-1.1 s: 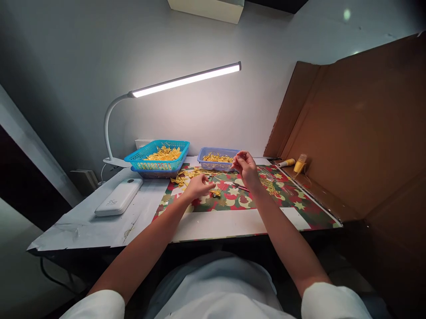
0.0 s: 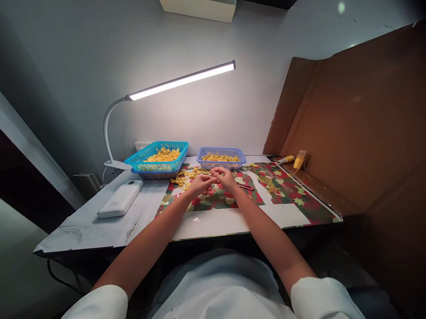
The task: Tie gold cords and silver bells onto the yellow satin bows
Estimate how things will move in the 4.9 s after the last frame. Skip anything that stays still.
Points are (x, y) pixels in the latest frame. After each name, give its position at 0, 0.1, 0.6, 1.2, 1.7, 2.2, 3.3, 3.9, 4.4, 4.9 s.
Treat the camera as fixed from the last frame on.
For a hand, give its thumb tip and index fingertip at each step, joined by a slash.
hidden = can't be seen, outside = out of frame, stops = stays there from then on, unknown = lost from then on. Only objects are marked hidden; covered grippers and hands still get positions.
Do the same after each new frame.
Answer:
thin gold cord: (213, 175) (213, 174) (210, 175) (212, 176) (214, 176) (215, 180) (217, 171) (217, 171) (220, 173) (222, 174)
left hand: (218, 179)/(216, 184) (213, 175)/(213, 179) (208, 175)/(210, 177) (210, 178)/(212, 183) (211, 177)/(213, 179) (213, 176)/(212, 180) (218, 179)/(216, 180) (215, 180)/(214, 179) (214, 182)/(214, 180) (214, 183)/(214, 182)
right hand: (213, 172)/(212, 173) (215, 171)/(214, 172) (211, 175)/(207, 173) (211, 178)/(208, 179) (217, 179)/(215, 181) (220, 182)/(218, 184) (218, 169)/(217, 169) (220, 169)/(219, 170) (224, 167)/(224, 168) (231, 168)/(230, 169)

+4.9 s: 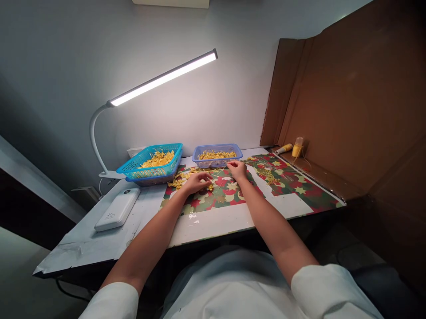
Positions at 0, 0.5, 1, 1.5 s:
thin gold cord: (219, 172) (217, 173) (211, 179) (212, 178)
right hand: (228, 164)/(227, 165) (222, 171)/(220, 168) (212, 180)/(211, 182) (213, 176)/(212, 178)

